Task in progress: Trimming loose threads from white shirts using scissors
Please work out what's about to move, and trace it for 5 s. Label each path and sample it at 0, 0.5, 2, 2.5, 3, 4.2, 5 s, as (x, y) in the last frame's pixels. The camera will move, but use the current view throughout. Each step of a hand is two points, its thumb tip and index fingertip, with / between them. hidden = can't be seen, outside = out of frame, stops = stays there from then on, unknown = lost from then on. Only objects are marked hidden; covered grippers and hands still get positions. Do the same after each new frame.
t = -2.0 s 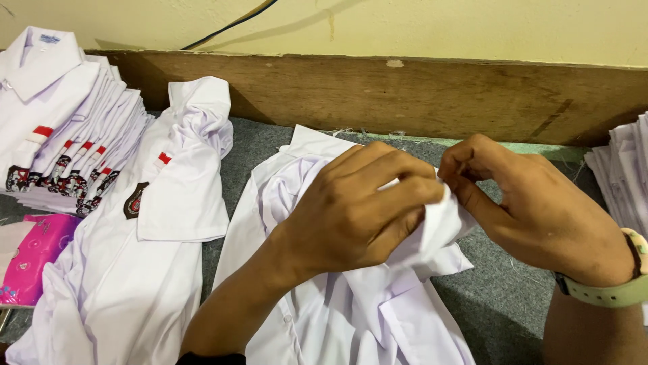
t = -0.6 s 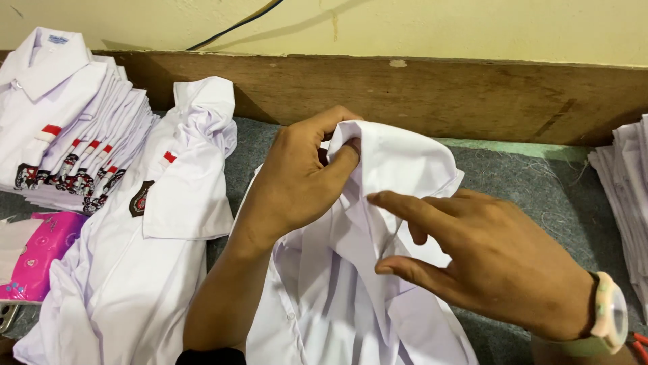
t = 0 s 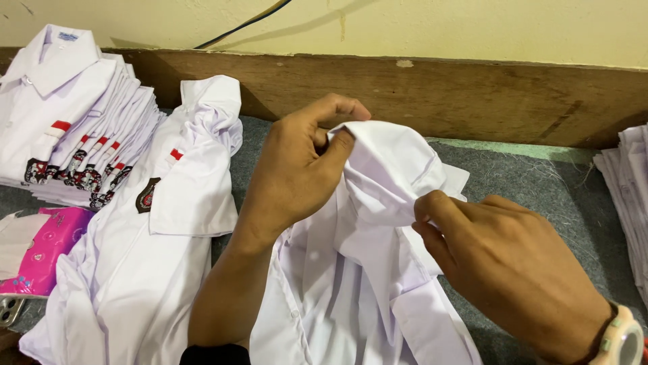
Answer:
white short-sleeved shirt: (354, 248) (355, 248) (357, 242) (361, 240) (363, 238) stops
left hand: (352, 134)/(369, 124) (357, 135)/(367, 126) (384, 128)/(385, 137) (390, 167)/(394, 147) (398, 175)/(397, 146) (379, 160)/(391, 135) (376, 160)/(397, 135)
right hand: (419, 239)/(435, 224) (451, 231)/(443, 182) (483, 151)/(508, 170) (512, 137)/(536, 167) (543, 113)/(560, 123) (537, 115)/(554, 123) (538, 114)/(561, 128)

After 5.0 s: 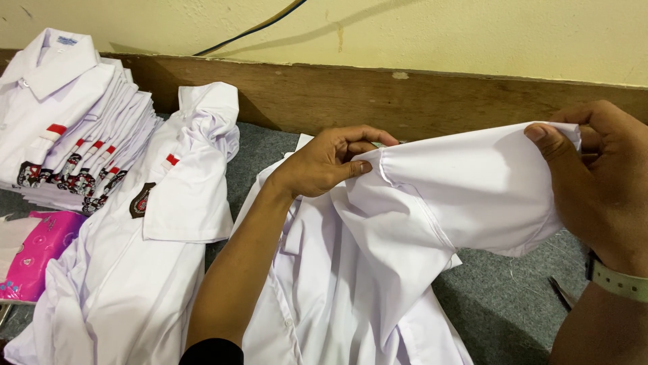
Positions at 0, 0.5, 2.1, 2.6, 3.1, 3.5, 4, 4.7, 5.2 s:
white short-sleeved shirt: (364, 248) (362, 251) (351, 272) (352, 282) (341, 272) (342, 265) (346, 265) stops
red-handled scissors: (563, 296) (563, 296) (609, 345) (548, 284) (483, 218) (453, 252) (450, 250) stops
left hand: (375, 167)/(394, 144) (394, 173)/(405, 137) (425, 228)/(433, 222) (399, 213)/(404, 214) (390, 225)/(390, 220) (390, 221)/(392, 215) (389, 223)/(390, 214) (386, 217)/(390, 214) (387, 217)/(389, 215)
right hand: (530, 126)/(553, 139) (515, 124)/(525, 133) outside/(646, 343) unknown

